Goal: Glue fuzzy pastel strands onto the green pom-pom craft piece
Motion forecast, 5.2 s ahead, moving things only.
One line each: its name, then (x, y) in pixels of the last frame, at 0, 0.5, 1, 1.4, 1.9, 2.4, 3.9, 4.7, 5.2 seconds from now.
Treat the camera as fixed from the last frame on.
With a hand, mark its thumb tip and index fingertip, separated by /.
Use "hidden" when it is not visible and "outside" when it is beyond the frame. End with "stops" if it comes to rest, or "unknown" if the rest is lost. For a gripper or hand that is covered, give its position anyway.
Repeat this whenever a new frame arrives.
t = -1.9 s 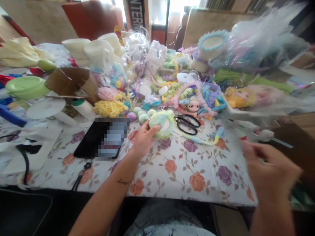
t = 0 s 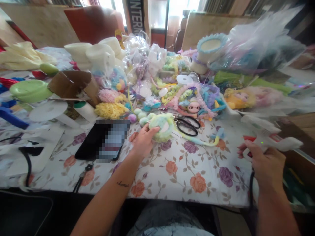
fuzzy green pom-pom craft piece: (161, 127) (157, 122) (158, 120) (159, 121) (159, 121) (159, 120) (158, 122) (158, 122) (153, 122)
white hot glue gun: (268, 139) (190, 140) (188, 142) (188, 142) (189, 143) (187, 143) (189, 143) (187, 144) (227, 145)
left hand: (162, 127)/(158, 119) (155, 122)/(151, 114) (157, 123)/(152, 116) (158, 123)/(153, 115) (158, 124)/(153, 116) (158, 123)/(153, 116) (158, 124)/(153, 116) (158, 123)/(153, 116) (154, 121)/(149, 116)
right hand: (243, 139)/(242, 147) (175, 151)/(174, 154) (175, 153)/(179, 160) (176, 152)/(177, 160) (176, 152)/(179, 161) (176, 154)/(179, 164) (177, 154)/(180, 164) (176, 154)/(174, 157) (211, 150)/(210, 160)

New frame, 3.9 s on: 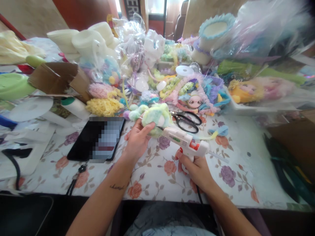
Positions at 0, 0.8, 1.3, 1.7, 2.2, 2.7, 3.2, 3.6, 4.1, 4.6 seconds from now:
fuzzy green pom-pom craft piece: (156, 119) (155, 119) (151, 119) (154, 121) (160, 123) (164, 124) stops
white hot glue gun: (190, 143) (187, 143) (232, 144) (260, 135) stops
left hand: (156, 122)/(150, 112) (155, 121)/(150, 112) (151, 119)/(146, 112) (155, 121)/(150, 113) (158, 123)/(153, 111) (164, 126)/(160, 114) (167, 129)/(163, 118) (166, 130)/(163, 119) (167, 130)/(162, 124) (168, 131)/(160, 124)
right hand: (176, 154)/(180, 164) (175, 153)/(173, 156) (213, 150)/(212, 160) (248, 139)/(246, 141) (204, 142)/(203, 136) (170, 130)/(175, 119) (171, 133)/(177, 122) stops

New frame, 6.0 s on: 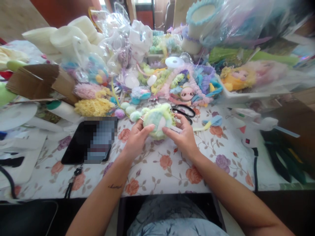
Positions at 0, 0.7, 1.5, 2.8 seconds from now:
left hand: (156, 124)/(155, 116) (160, 127)/(156, 116) (163, 137)/(158, 118) (157, 122)/(154, 118)

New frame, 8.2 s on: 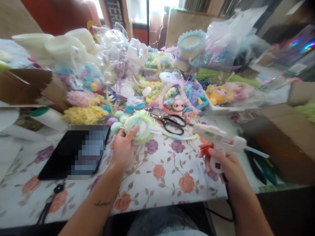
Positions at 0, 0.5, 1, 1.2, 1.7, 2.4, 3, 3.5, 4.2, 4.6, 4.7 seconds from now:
fuzzy green pom-pom craft piece: (138, 127) (141, 128) (146, 131) (148, 131) (152, 133) stops
white hot glue gun: (223, 142) (235, 131) stops
left hand: (139, 125)/(136, 125) (144, 131)/(140, 129) (145, 129)/(142, 123) (147, 129)/(145, 122) (154, 132)/(152, 127) (154, 135)/(151, 128) (155, 135)/(151, 129) (155, 135)/(151, 128) (155, 135)/(151, 129) (149, 130)/(153, 126) (149, 129)/(152, 125)
right hand: (206, 147)/(201, 149) (225, 137)/(226, 141) (172, 141)/(177, 126) (152, 136)/(159, 121) (155, 137)/(164, 119) (156, 138)/(165, 121) (156, 138)/(164, 122) (153, 140)/(163, 122) (154, 139)/(163, 122) stops

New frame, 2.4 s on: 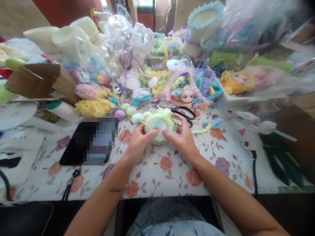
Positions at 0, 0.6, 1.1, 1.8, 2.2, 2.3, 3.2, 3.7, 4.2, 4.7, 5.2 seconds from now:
left hand: (160, 127)/(157, 120) (162, 128)/(158, 121) (162, 127)/(157, 120) (161, 127)/(157, 122) (155, 122)/(160, 118) (155, 121)/(158, 117) (163, 128)/(157, 123) (160, 127)/(158, 117) (161, 130)/(159, 118) stops

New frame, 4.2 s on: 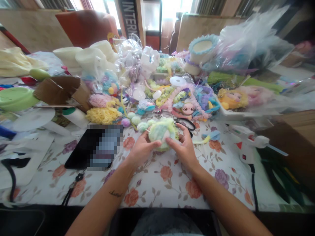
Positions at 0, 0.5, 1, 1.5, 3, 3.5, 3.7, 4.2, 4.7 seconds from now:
fuzzy green pom-pom craft piece: (162, 134) (160, 133) (160, 135) (166, 135) (171, 129) stops
left hand: (164, 139)/(161, 128) (165, 138)/(160, 129) (164, 138)/(160, 130) (148, 122)/(158, 125) (152, 128)/(149, 126) unknown
right hand: (165, 137)/(174, 122) (162, 140)/(172, 123) (162, 141)/(172, 125) (169, 135)/(173, 123) (176, 130)/(181, 122) (176, 129)/(180, 123) (178, 129)/(181, 122) stops

